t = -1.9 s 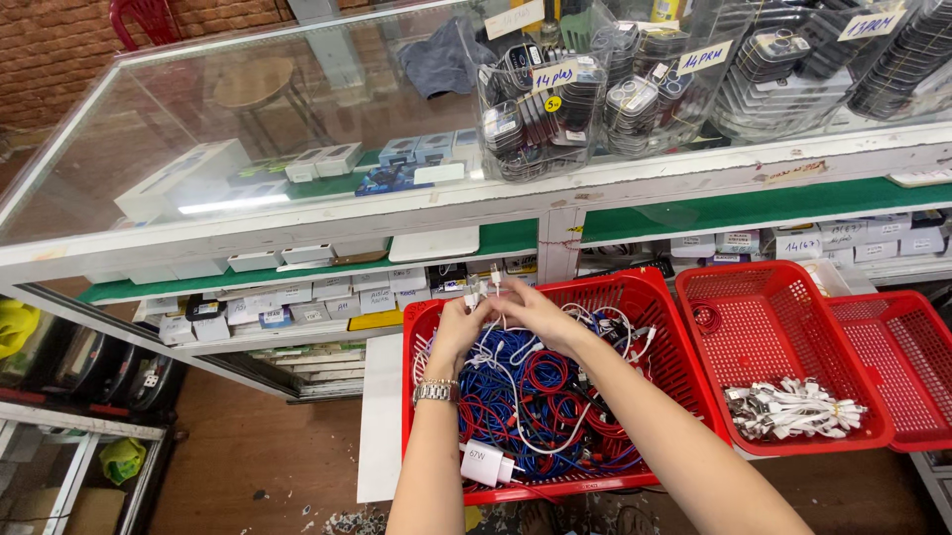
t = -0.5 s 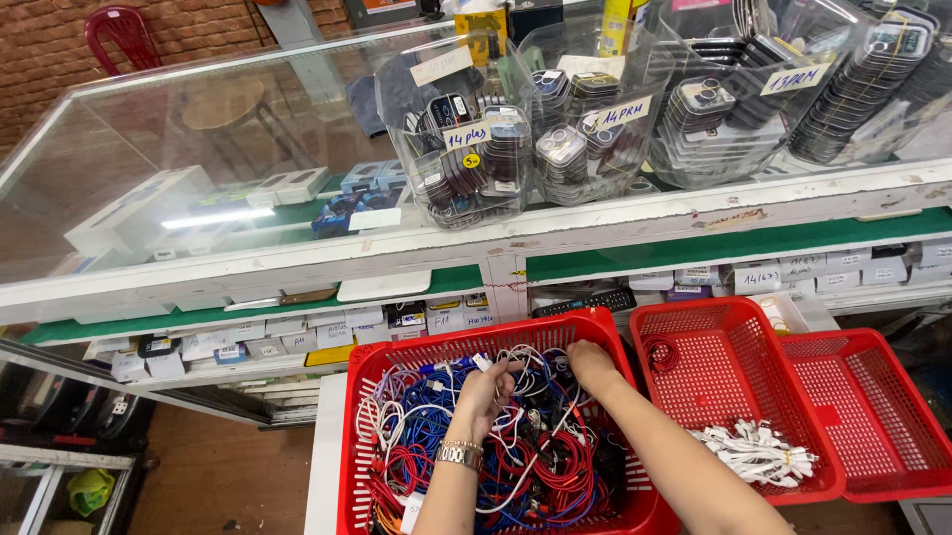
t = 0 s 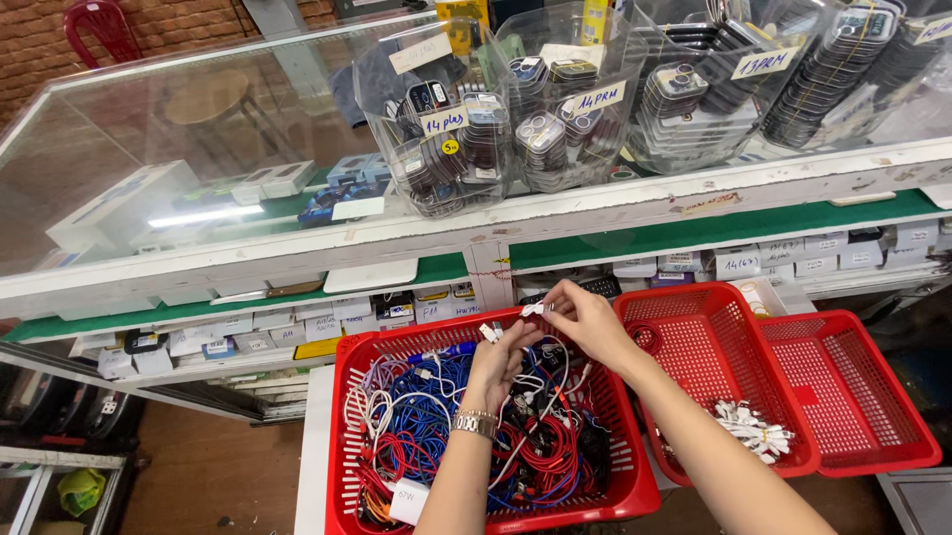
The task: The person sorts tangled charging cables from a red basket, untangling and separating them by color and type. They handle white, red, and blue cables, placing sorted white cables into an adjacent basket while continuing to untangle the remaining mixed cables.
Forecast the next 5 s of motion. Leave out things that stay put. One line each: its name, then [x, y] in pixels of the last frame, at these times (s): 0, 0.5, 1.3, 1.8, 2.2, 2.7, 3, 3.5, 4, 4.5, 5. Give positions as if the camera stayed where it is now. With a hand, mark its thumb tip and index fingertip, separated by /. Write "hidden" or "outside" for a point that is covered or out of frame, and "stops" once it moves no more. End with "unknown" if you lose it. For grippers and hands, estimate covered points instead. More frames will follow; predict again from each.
short white USB cable: [492, 336] [504, 349] [500, 361] [503, 359] [521, 366] [516, 361] [496, 359] [497, 365] [511, 362] [496, 347] [499, 343]
short white USB cable: [533, 309] [533, 326] [537, 340] [536, 336] [559, 353] [552, 347] [557, 336] [536, 323] [524, 355] [524, 366] [509, 354]
left hand: [518, 320]/[532, 325] [536, 338]/[542, 333] [538, 355]/[536, 348] [539, 350]/[540, 341] [558, 370]/[568, 364] [553, 362]/[550, 360] [525, 354]/[528, 352] [483, 332]/[522, 346] [502, 342]/[526, 352] [479, 323]/[493, 330] [490, 317]/[505, 320]
right hand: [548, 315]/[552, 305] [551, 351]/[552, 343] [557, 357]/[565, 356] [556, 351]/[561, 359] [577, 349]/[586, 351] [566, 365]/[562, 359] [605, 326]/[593, 336] [561, 310]/[557, 314] [542, 361]/[537, 363] [550, 393]/[559, 376] [516, 381]/[513, 334]

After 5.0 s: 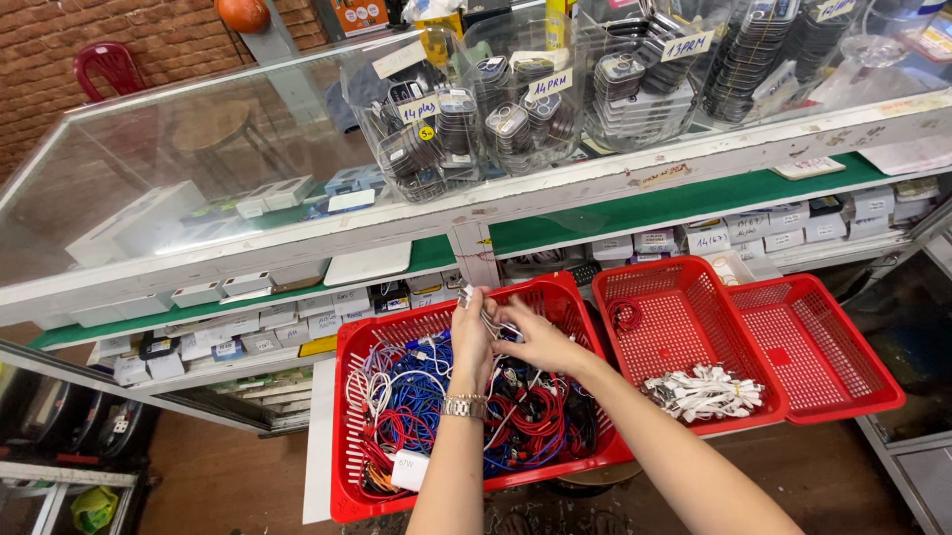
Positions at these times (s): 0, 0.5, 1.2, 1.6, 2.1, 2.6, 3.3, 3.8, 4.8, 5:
short white USB cable: [482, 315] [470, 354] [468, 332] [433, 353] [420, 387] stops
short white USB cable: [492, 325] [479, 355] [477, 332] [440, 357] [427, 390] [427, 400] stops
long off-white cable: [527, 387] [527, 387] [527, 387] [527, 387] [527, 387] [527, 387] [522, 379] [548, 342] [527, 390] [527, 390]
left hand: [471, 290]/[485, 292] [417, 314]/[430, 316] [421, 317]/[430, 317] [387, 339]/[398, 337] [380, 361]/[391, 371] [395, 382]/[387, 374] [517, 335]/[523, 334] [517, 345]/[528, 355] [516, 355]/[522, 357] [515, 355]/[521, 355]
right hand: [498, 344]/[493, 305] [501, 364]/[508, 383] [514, 336]/[505, 340] [485, 355]/[476, 353] [462, 393]/[460, 389] [460, 408]/[461, 400] [564, 348]/[561, 347] [578, 317]/[579, 320] [546, 343]/[538, 329] [552, 343]/[544, 332]

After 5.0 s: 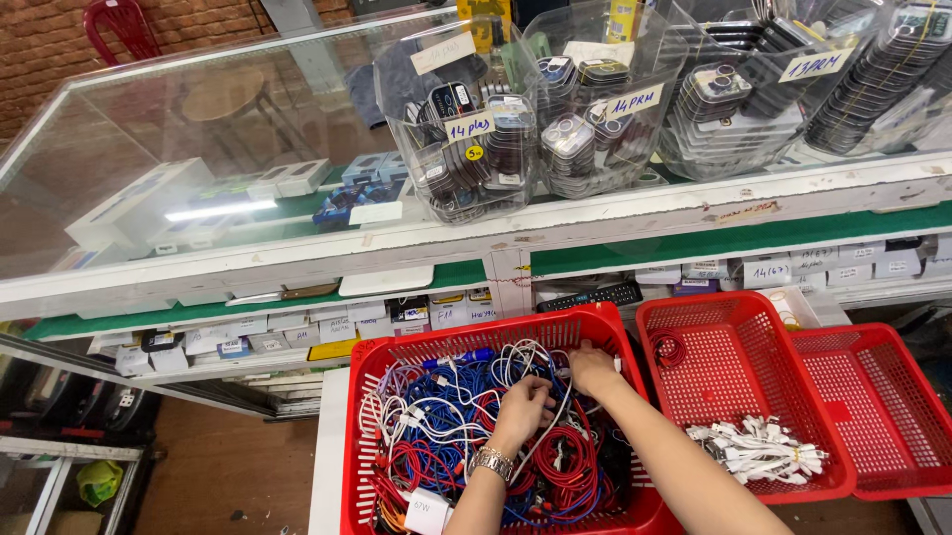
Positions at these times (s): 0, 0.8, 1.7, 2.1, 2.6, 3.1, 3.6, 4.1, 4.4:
short white USB cable: hidden [548, 358] [572, 371] [574, 370] [580, 372] [580, 376] [576, 368] [585, 379] [588, 378]
left hand: [543, 388]/[549, 386] [540, 367]/[546, 357] [577, 376]/[572, 361] [571, 365]/[574, 356] [585, 383]/[576, 365] [579, 377]/[575, 361] [583, 379]/[576, 361] [591, 394]/[582, 357] [586, 396]/[586, 368]
right hand: [582, 372]/[573, 357] [580, 359]/[566, 359] [584, 377]/[582, 376] [593, 383]/[586, 371] [594, 371]/[595, 382] [602, 386]/[609, 376] [595, 358]/[594, 369] [594, 367]/[600, 368] [594, 368]/[601, 373]

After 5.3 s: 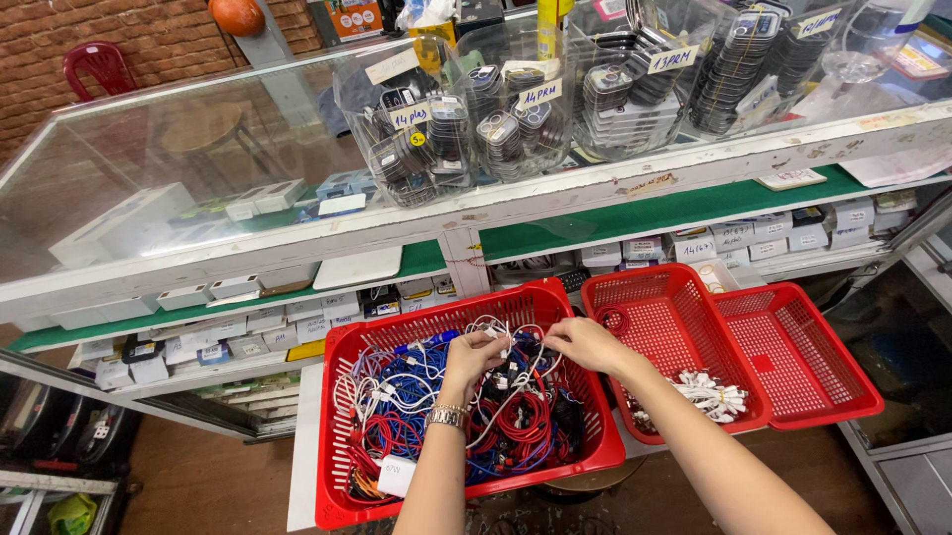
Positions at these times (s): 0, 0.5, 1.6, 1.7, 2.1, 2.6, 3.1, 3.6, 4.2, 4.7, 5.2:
short white USB cable: [524, 333] [502, 324] [472, 352] [440, 365] [412, 390] [411, 380] [419, 365] [414, 382] [424, 387] [409, 386] [409, 386]
left hand: [506, 338]/[507, 339] [479, 324]/[491, 326] [420, 361]/[424, 353] [389, 368]/[394, 360] [396, 373]/[398, 371] [366, 370]/[370, 369] [388, 366]/[384, 355] [377, 359]/[368, 347] [390, 373]/[371, 366] [480, 336]/[484, 332] [477, 344]/[480, 341]
right hand: [544, 340]/[547, 341] [523, 319]/[525, 326] [488, 301]/[486, 299] [460, 323]/[456, 323] [397, 378]/[405, 379] [430, 380]/[432, 390] [423, 349]/[423, 345] [420, 380]/[418, 384] [457, 382]/[459, 377] [504, 341]/[495, 335] [502, 325]/[502, 320]

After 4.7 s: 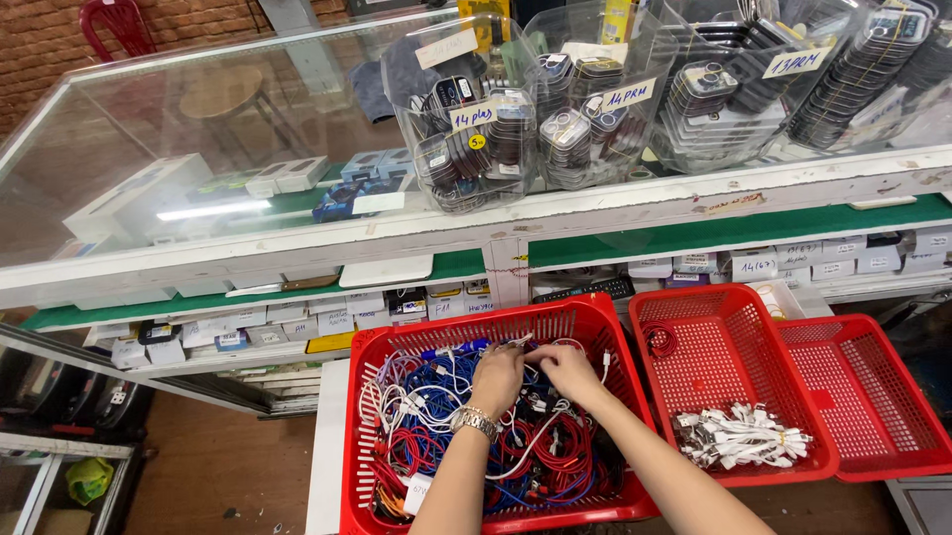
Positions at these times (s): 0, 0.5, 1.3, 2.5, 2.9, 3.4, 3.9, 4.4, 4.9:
short white USB cable: hidden [528, 341] [575, 335] [578, 342] [592, 341] [582, 347] [596, 353] [599, 346] [604, 353]
left hand: [522, 354]/[525, 347] [518, 362]/[520, 357] [577, 346]/[574, 335] [585, 344]/[586, 334] [601, 357]/[590, 341] [582, 347]/[580, 342] [599, 360]/[597, 346] [600, 344]/[589, 333] [603, 371]/[583, 341]
right hand: [546, 359]/[535, 350] [544, 340]/[544, 334] [590, 350]/[591, 345] [626, 357]/[627, 354] [616, 346]/[606, 356] [607, 362]/[612, 358] [617, 364]/[614, 360] [628, 371]/[637, 366] [625, 353]/[629, 351]

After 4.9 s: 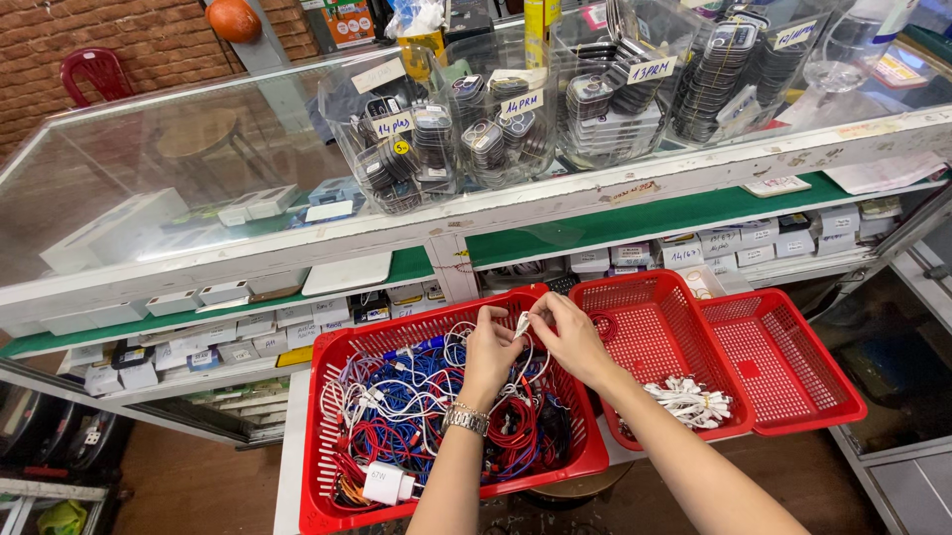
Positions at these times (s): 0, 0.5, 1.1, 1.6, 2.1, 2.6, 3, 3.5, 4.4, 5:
short white USB cable: [522, 324] [507, 337] [501, 320] [488, 325] [418, 357] [360, 397] [377, 391] [395, 387] stops
short white USB cable: hidden hidden hidden hidden hidden hidden hidden hidden [517, 390] [507, 332]
left hand: [523, 340]/[505, 316] [495, 333]/[497, 331] [462, 330]/[466, 330] [420, 343]/[422, 342] [413, 374]/[414, 370] [365, 369]/[373, 371] [357, 385]/[362, 393] [383, 363]/[361, 355] [505, 386]/[509, 394] [504, 344]/[515, 337]
right hand: [533, 319]/[539, 318] [543, 347]/[547, 344] [539, 301]/[535, 307] [551, 288]/[551, 294] [449, 303]/[454, 302] [378, 376]/[384, 371] [430, 391]/[432, 392] [501, 342]/[505, 337] [540, 404]/[545, 387] [518, 349]/[521, 348]

